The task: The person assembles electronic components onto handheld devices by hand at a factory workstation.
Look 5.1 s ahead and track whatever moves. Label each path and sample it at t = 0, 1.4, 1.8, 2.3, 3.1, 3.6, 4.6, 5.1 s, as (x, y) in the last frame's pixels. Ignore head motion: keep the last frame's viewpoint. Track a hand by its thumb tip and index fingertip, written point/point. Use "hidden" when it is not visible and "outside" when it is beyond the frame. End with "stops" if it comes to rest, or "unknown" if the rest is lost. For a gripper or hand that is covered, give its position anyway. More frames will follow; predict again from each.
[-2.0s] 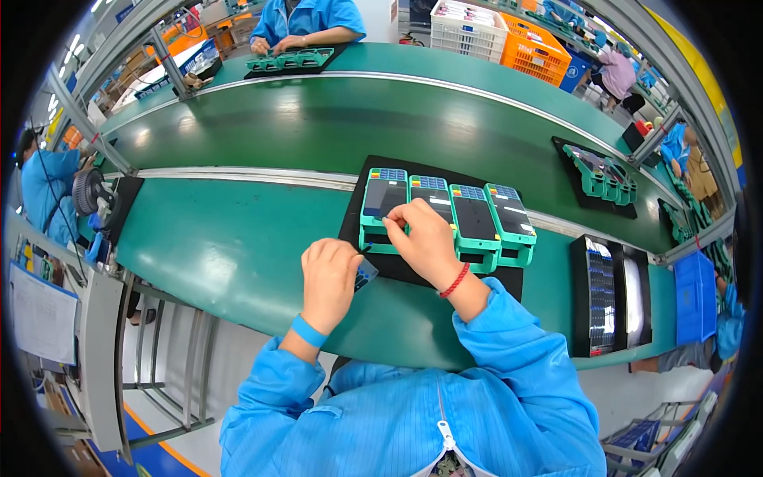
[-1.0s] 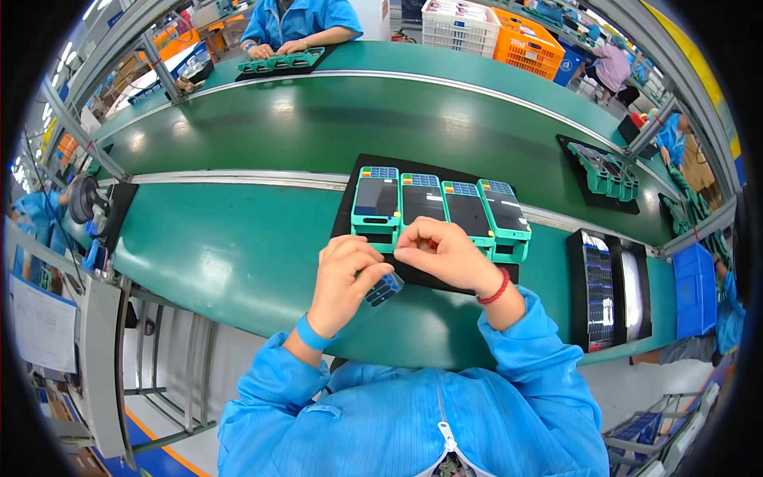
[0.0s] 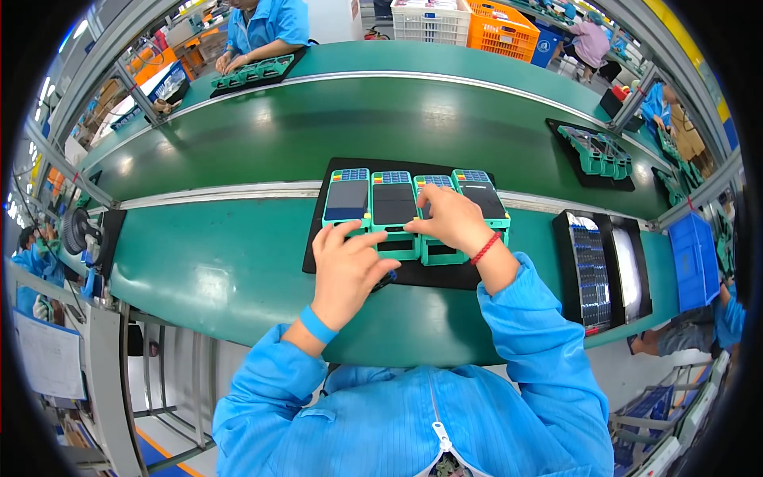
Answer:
black foam tray: (405, 224) (405, 224) (405, 224) (405, 224) (405, 224) (405, 224) (430, 207) (469, 131)
green handheld terminal shell: (346, 203) (346, 203) (346, 203) (346, 203) (346, 203) (346, 203) (381, 185) (436, 106)
green handheld terminal shell: (393, 209) (393, 209) (393, 209) (393, 209) (393, 209) (393, 209) (428, 190) (473, 110)
green handheld terminal shell: (438, 209) (438, 209) (438, 209) (438, 209) (438, 209) (438, 209) (474, 197) (506, 115)
green handheld terminal shell: (482, 204) (482, 204) (482, 204) (482, 204) (482, 204) (482, 204) (511, 192) (533, 115)
clear sheet with a few black stickers: (385, 278) (421, 275) (420, 278) (432, 276) (452, 271) (418, 273) (339, 277) (371, 259)
left hand: (388, 267)/(374, 266) (424, 283)/(417, 286) (419, 275)/(413, 274) (430, 277)/(421, 273) (453, 262)/(446, 263) (480, 265)/(472, 261) (316, 234)/(335, 217) (356, 214)/(369, 220)
right hand: (411, 226)/(425, 206) (446, 273)/(452, 264) (464, 238)/(470, 236) (476, 227)/(496, 201) (509, 247)/(516, 242) (505, 225)/(513, 219) (412, 239)/(403, 255) (405, 212)/(390, 215)

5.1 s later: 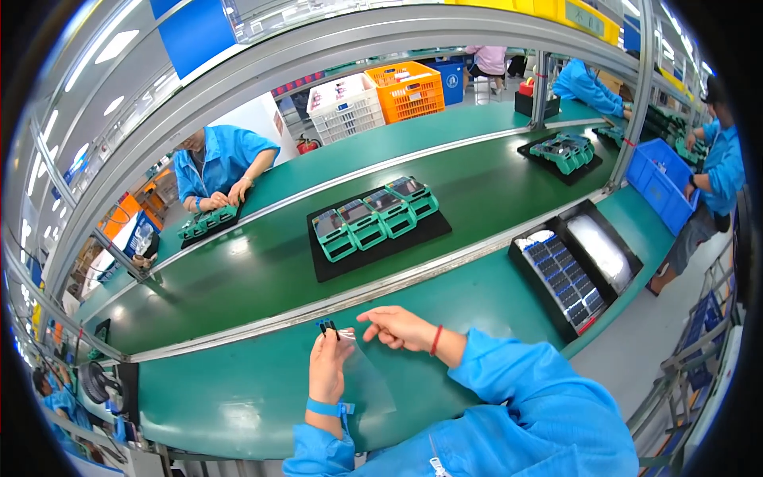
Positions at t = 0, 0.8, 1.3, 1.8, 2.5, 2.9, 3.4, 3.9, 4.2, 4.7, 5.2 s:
clear sheet with a few black stickers: (354, 361) (393, 347) (399, 355) (398, 354) (399, 355) (397, 354) (389, 352) (385, 354) (378, 358) (377, 358) (368, 360)
left hand: (328, 330)/(341, 331) (382, 330)/(389, 335) (385, 332)/(394, 332) (379, 327)/(392, 331) (386, 331)/(393, 333) (383, 329)/(390, 336) (375, 327)/(381, 334) (373, 328)/(377, 334) (367, 328)/(371, 333) (363, 329)/(369, 335) (354, 332)/(361, 337)
right hand: (369, 312)/(359, 319) (391, 323)/(391, 326) (391, 325)/(387, 324) (391, 322)/(391, 325) (391, 323)/(392, 326) (390, 320)/(390, 324) (385, 316)/(387, 321) (380, 317)/(382, 319) unknown

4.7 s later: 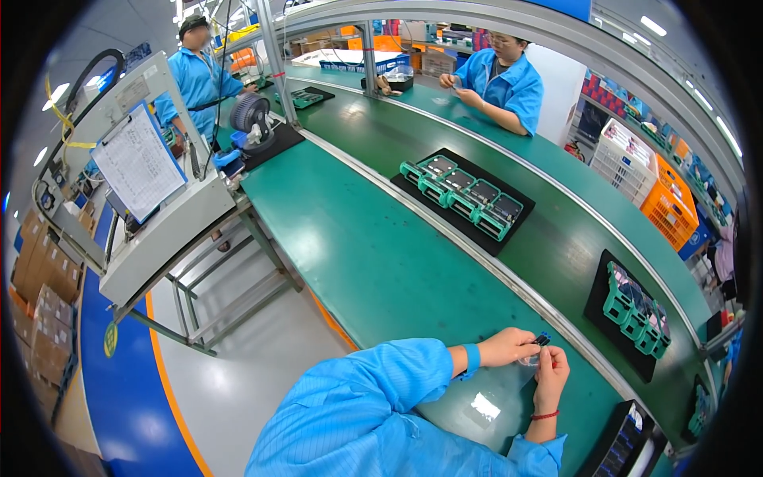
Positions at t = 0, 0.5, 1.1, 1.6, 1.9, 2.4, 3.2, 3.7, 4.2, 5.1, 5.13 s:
black foam tray: (464, 200) (464, 200) (464, 200) (455, 194) (458, 194) (491, 275) (498, 297) stops
green handheld terminal shell: (429, 173) (429, 173) (429, 173) (420, 166) (422, 165) (446, 226) (454, 245) (480, 231) (476, 275) (480, 257) (480, 257)
green handheld terminal shell: (448, 187) (448, 187) (448, 187) (440, 183) (443, 183) (473, 263) (484, 284) (479, 225) (463, 247) (454, 264) (454, 264)
green handheld terminal shell: (475, 199) (475, 199) (475, 199) (466, 195) (468, 195) (506, 280) (515, 299) (577, 286) (565, 323) (546, 327) (546, 327)
green handheld terminal shell: (501, 215) (501, 215) (501, 215) (490, 209) (492, 209) (536, 296) (543, 310) (553, 284) (526, 315) (521, 301) (521, 301)
clear sheet with a few black stickers: (514, 373) (508, 368) (492, 348) (449, 303) (448, 300) (432, 308) (401, 321) (451, 277) (436, 288) (433, 304) (432, 304)
left hand: (538, 349)/(531, 355) (532, 344)/(527, 350) (514, 324)/(508, 333) (463, 279)/(463, 289) (461, 278)/(461, 287) (431, 304)/(430, 300) (443, 323)/(453, 317) (469, 237)/(471, 237) (438, 256)/(452, 260) (435, 265)/(446, 276) (434, 265)/(445, 276)
right hand: (545, 349)/(542, 351) (541, 344)/(537, 347) (530, 329)/(526, 331) (499, 245)/(498, 251) (489, 240)/(491, 249) (535, 362)/(541, 366) (503, 349)/(524, 325) (566, 301)/(580, 292) (550, 346)/(539, 349) (504, 357)/(552, 336) (506, 358)/(555, 336)

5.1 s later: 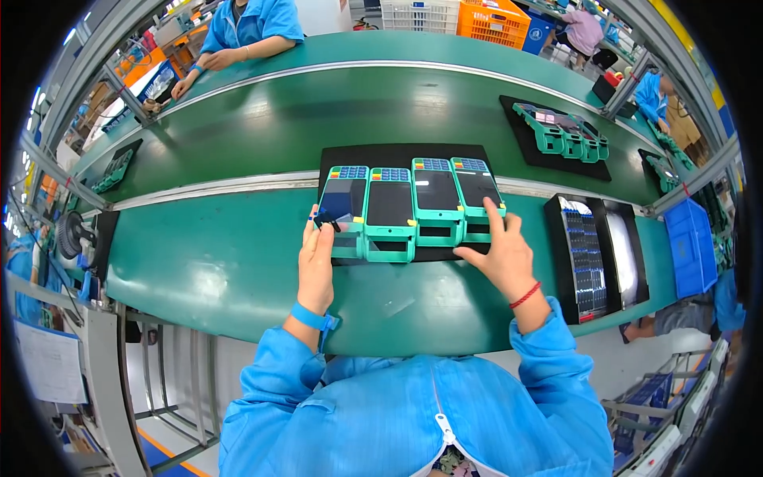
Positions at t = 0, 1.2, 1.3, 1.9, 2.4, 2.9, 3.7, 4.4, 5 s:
clear sheet with a few black stickers: (355, 262) (361, 287) (345, 299) (337, 298) (351, 274) (364, 296) (386, 271) (432, 256) (442, 254)
left hand: (326, 226)/(344, 226) (354, 260)/(360, 268) (333, 251)/(341, 261) (347, 261)/(336, 264) (339, 250)/(348, 257) (373, 254)/(368, 257) (387, 247)/(388, 254) (433, 261)/(425, 258) (434, 258)/(426, 252)
right hand: (463, 250)/(493, 199) (374, 259)/(380, 255) (373, 246)/(380, 242) (367, 213)/(370, 197) (363, 231)/(371, 222) (411, 211)/(416, 210) (412, 213)/(422, 193) (461, 210)/(463, 211) (461, 208)/(480, 181)

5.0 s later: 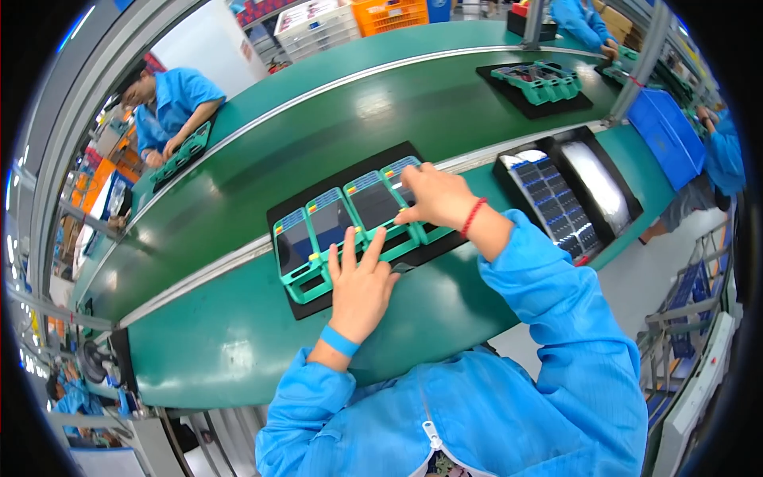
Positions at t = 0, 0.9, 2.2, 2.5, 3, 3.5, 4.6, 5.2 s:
clear sheet with a few black stickers: (402, 268) (613, 179) (605, 173) stops
full sheet of black stickers with blue tabs: (554, 205) (554, 205) (550, 197) (543, 195) (555, 201) (421, 319) (409, 312) (386, 316)
right hand: (402, 218)/(410, 183) (612, 197)/(618, 188) (548, 212)/(560, 211) (544, 210)/(556, 204) (560, 184)/(566, 185) (396, 312)/(399, 304) (394, 310)/(397, 292) (416, 273)/(416, 264)

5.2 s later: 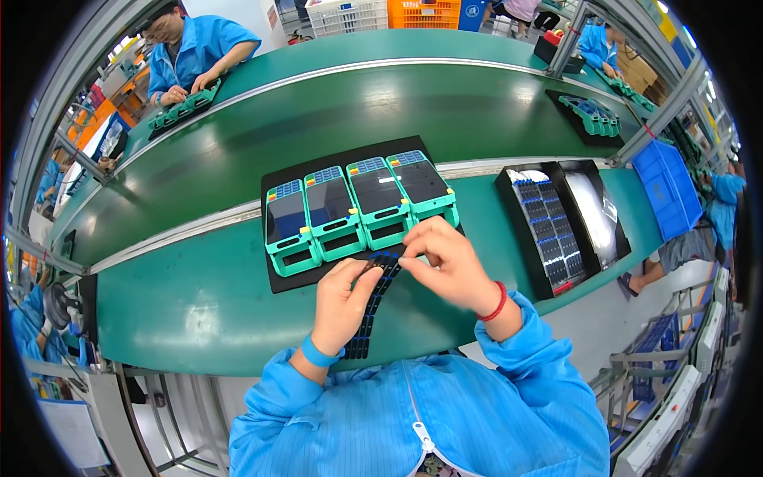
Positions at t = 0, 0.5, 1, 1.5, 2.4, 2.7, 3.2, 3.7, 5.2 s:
full sheet of black stickers with blue tabs: (370, 304) (424, 251) (375, 273) (317, 298) (307, 281) (338, 285) (351, 290) (348, 289) (341, 291)
left hand: (378, 273)/(376, 270) (420, 254)/(416, 251) (420, 249)/(412, 251) (308, 272)/(326, 257) (282, 238)/(297, 239) (327, 242)/(330, 247) (337, 252)/(338, 255) (338, 253)/(343, 251) (328, 252)/(327, 264)
right hand: (407, 266)/(409, 258) (445, 203)/(449, 200) (443, 198)/(453, 184) (398, 280)/(383, 302) (340, 196)/(331, 200) (339, 242)/(339, 241) (347, 248)/(350, 244) (346, 251)/(347, 242) (336, 248)/(346, 251)

